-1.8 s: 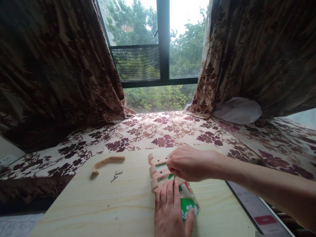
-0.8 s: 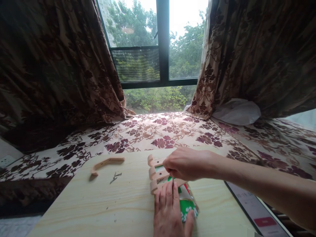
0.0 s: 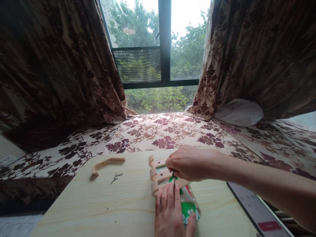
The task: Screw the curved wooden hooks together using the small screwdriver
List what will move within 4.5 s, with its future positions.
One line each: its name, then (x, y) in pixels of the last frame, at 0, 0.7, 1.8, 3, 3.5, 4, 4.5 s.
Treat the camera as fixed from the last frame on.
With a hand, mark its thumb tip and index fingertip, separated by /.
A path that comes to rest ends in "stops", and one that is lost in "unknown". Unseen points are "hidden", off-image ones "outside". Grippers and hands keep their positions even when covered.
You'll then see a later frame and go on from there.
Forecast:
small black and red screwdriver: (174, 173) (174, 179) (175, 180) (175, 178) stops
right hand: (178, 171)/(175, 172) (170, 170)/(172, 174) (173, 173)/(175, 171) (174, 171)/(176, 175) stops

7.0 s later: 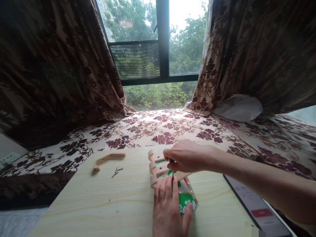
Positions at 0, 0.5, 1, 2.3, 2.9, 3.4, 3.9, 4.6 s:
small black and red screwdriver: (172, 163) (176, 156) (181, 156) (174, 164) stops
left hand: (185, 202)/(177, 179) (184, 203)/(176, 180) (175, 201)/(176, 190) (180, 201)/(175, 183) (182, 195)/(175, 178) stops
right hand: (171, 164)/(171, 162) (172, 158)/(175, 157) (176, 157)/(179, 159) (173, 164)/(172, 162) (170, 162)/(175, 163) (168, 160)/(174, 162) (170, 163)/(174, 163) (169, 159)/(175, 161)

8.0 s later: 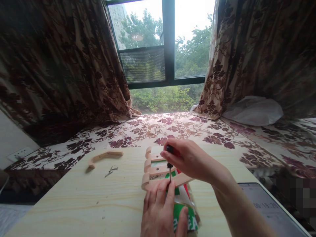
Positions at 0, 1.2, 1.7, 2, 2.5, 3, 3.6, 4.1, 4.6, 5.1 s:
small black and red screwdriver: (170, 159) (169, 161) (169, 160) (169, 161) (169, 161) (170, 159) (172, 158) (172, 157) (168, 156) (171, 152)
right hand: (164, 155)/(168, 160) (164, 157)/(166, 159) (163, 155)/(167, 158) (164, 156)/(165, 157) (162, 155)/(165, 160) (164, 152)/(166, 155) (164, 150)/(169, 154) (163, 145)/(168, 151) (160, 145)/(164, 151) (165, 144)/(167, 148)

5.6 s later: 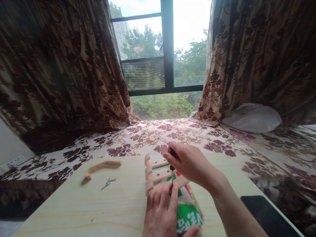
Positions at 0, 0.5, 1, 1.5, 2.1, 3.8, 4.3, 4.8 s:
small black and red screwdriver: (173, 163) (257, 184) outside outside (178, 150) (170, 160) (169, 162) (173, 165)
left hand: (190, 222)/(177, 186) (188, 214)/(179, 183) (189, 210)/(179, 181) (188, 211)/(180, 182) (189, 219)/(176, 185) (188, 217)/(176, 187) unknown
right hand: (166, 154)/(171, 158) (238, 165)/(249, 173) (288, 231)/(282, 233) (286, 176)/(277, 183) (169, 141)/(173, 149) (161, 150)/(166, 156) (162, 154)/(161, 158) (167, 155)/(173, 160)

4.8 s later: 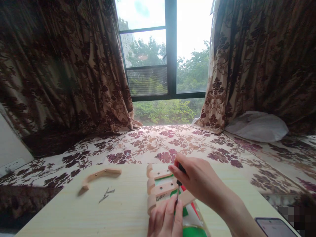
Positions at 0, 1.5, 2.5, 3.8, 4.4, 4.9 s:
left hand: (172, 209)/(180, 202) outside/(180, 202) outside/(181, 202) (177, 221)/(181, 202) (174, 215)/(181, 202) (175, 216)/(181, 202)
right hand: (173, 166)/(179, 173) (170, 165)/(175, 171) (170, 176)/(173, 182) (171, 170)/(175, 174) (172, 168)/(176, 173) (174, 166)/(179, 172)

